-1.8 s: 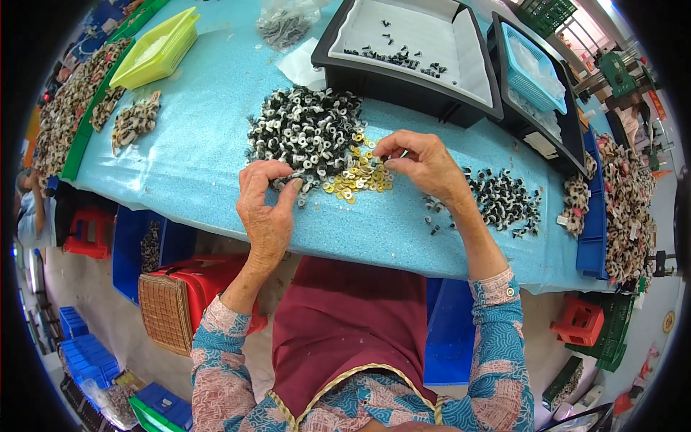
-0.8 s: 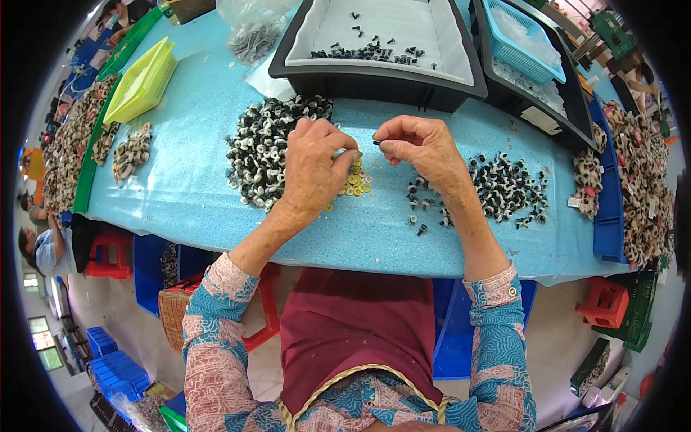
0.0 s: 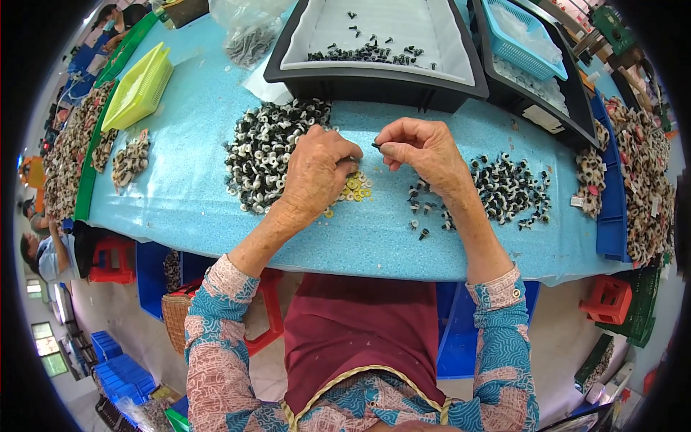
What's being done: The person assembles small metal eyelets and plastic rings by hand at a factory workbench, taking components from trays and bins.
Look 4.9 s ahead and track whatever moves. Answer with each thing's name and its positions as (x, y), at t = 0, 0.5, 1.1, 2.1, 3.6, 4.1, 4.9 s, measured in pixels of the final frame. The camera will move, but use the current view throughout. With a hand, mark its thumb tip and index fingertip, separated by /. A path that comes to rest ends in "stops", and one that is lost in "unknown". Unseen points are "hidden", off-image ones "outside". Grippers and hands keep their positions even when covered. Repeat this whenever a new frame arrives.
black plastic stud: (377, 146) (375, 147) (369, 154) (370, 146) (364, 159) (408, 121) (475, 215)
left hand: (351, 165)/(354, 157) (347, 146)/(350, 141) (358, 150)/(364, 149) (306, 158)/(306, 147) (347, 151)/(343, 145) (307, 225)/(293, 208) outside
right hand: (383, 148)/(378, 143) (382, 148)/(378, 144) (376, 159)/(373, 153) (377, 147)/(374, 144) (369, 159)/(358, 148) (407, 119)/(399, 119) (489, 215)/(485, 209)

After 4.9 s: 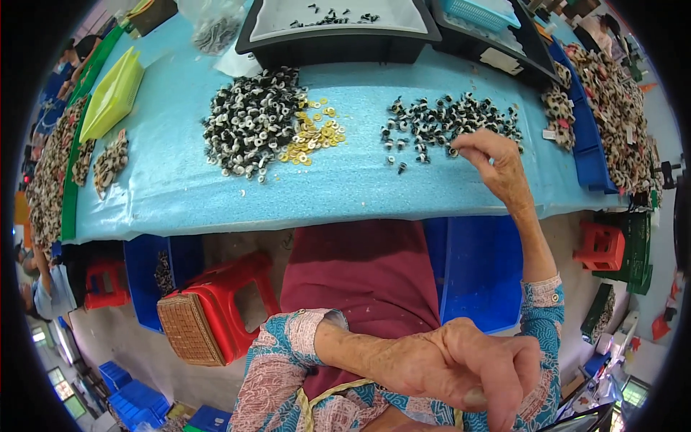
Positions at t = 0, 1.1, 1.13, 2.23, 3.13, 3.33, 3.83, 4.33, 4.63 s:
black plastic stud: hidden hidden hidden hidden (308, 104) (325, 103) (321, 106) (317, 115) (329, 97)
small pile of black ringed studs: (453, 123) (482, 126) stops
left hand: (519, 365)/(539, 387) outside (489, 420)/outside outside (314, 262)/(305, 263) (312, 248)/(297, 248) (299, 131)/(294, 123) (306, 123)/(301, 118) (302, 121)/(296, 115)
right hand: (465, 150)/(461, 144) (382, 124)/(382, 104) (387, 122)/(387, 103) (354, 123)/(350, 117) (319, 103)/(305, 97) (331, 105)/(315, 93) (321, 112)/(310, 90) (325, 110)/(313, 99) (331, 93)/(328, 93)

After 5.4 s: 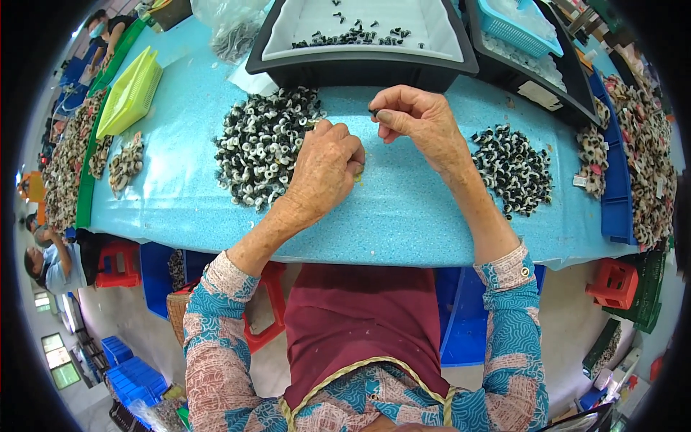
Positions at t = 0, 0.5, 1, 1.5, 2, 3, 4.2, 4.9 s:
black plastic stud: (375, 114) (373, 122) (373, 122) (373, 130) (376, 152) (371, 128) (338, 183) (337, 188)
small yellow ring: hidden hidden (353, 134) (365, 127) hidden hidden hidden hidden
left hand: (352, 163)/(354, 161) (353, 169)/(354, 164) (351, 131)/(349, 136) (354, 122)/(364, 126) (368, 148)/(367, 148) (265, 178)/(259, 177) (321, 169)/(332, 165) (320, 166)/(333, 162)
right hand: (377, 112)/(372, 108) (374, 121)/(370, 115) (378, 124)/(373, 119) (377, 131)/(375, 125) (381, 152)/(363, 138) (378, 127)/(368, 112) (344, 184)/(337, 177) (347, 187)/(341, 172)

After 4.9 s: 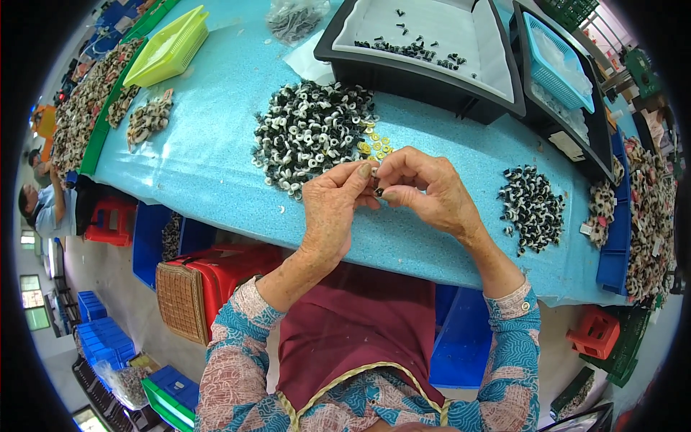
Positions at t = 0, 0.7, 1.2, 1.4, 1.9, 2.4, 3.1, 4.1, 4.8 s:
black plastic stud: (379, 191) (391, 175) (403, 177) (395, 181) (393, 183) (413, 156) (438, 167) hidden hidden
small yellow ring: (375, 171) (383, 172) (384, 169) (392, 166) hidden hidden hidden hidden hidden
left hand: (366, 166)/(376, 165) (369, 167)/(378, 165) (372, 169)/(386, 159) (373, 168)/(387, 158) (384, 181)/(377, 161) (273, 212)/(259, 197) (281, 206)/(272, 197) (363, 157)/(367, 146) (311, 175)/(315, 173)
right hand: (389, 192)/(386, 176) (398, 178)/(391, 166) (409, 182)/(402, 168) (402, 184)/(395, 164) (398, 185)/(385, 170) (417, 155)/(411, 148) (445, 168)/(435, 158) (459, 181)/(458, 174) (398, 155)/(392, 150)

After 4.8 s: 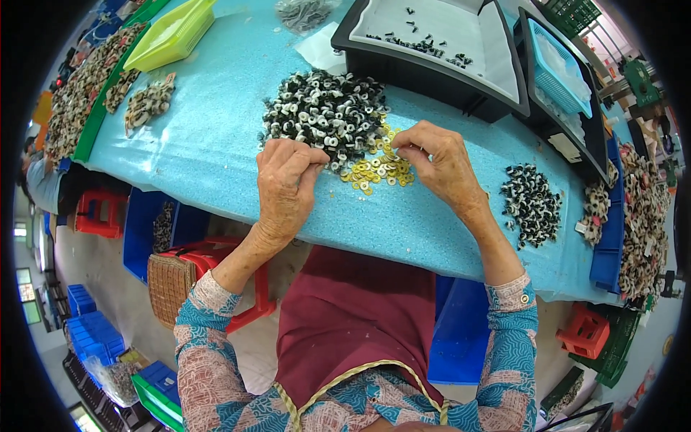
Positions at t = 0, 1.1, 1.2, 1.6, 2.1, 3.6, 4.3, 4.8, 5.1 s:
black plastic stud: hidden hidden (359, 154) (380, 147) (414, 152) (415, 177) (420, 165) (421, 157) (422, 153)
left hand: (320, 164)/(325, 161) (321, 167)/(325, 159) (318, 163)/(322, 155) (322, 166)/(327, 162) (378, 189)/(383, 183) (401, 174)/(401, 171) (340, 132)/(337, 127) (361, 143)/(370, 134) (356, 140)/(360, 134)
right hand: (406, 147)/(401, 142) (382, 150)/(374, 142) (372, 155)/(366, 148) (391, 151)/(386, 143) (420, 159)/(415, 149) (420, 182)/(416, 171) (428, 170)/(424, 162) (428, 163)/(425, 153) (428, 161)/(426, 150)

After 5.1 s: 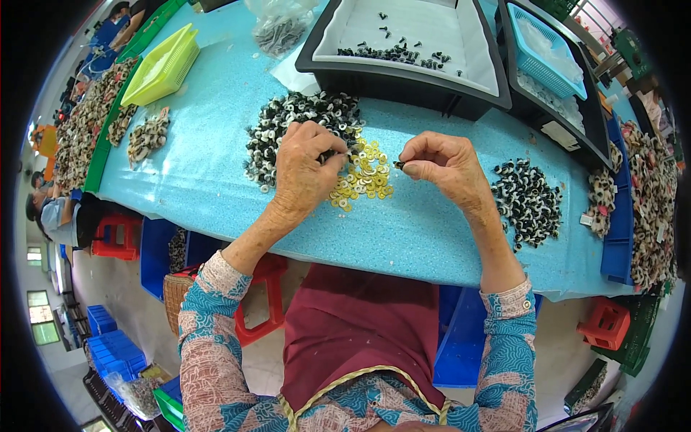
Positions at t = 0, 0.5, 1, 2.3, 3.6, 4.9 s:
black plastic stud: (399, 164) (384, 167) (392, 166) hidden hidden hidden
small yellow ring: (350, 156) (378, 158) (386, 162) hidden hidden hidden
left hand: (337, 158)/(338, 151) (373, 156)/(373, 161) (381, 162)/(380, 167) (378, 177)/(376, 175) (301, 188)/(295, 183) (297, 183)/(289, 179)
right hand: (406, 171)/(404, 160) (391, 173)/(389, 161) (399, 171)/(394, 157) (455, 176)/(455, 173) (426, 129)/(419, 123) (359, 165)/(364, 157)

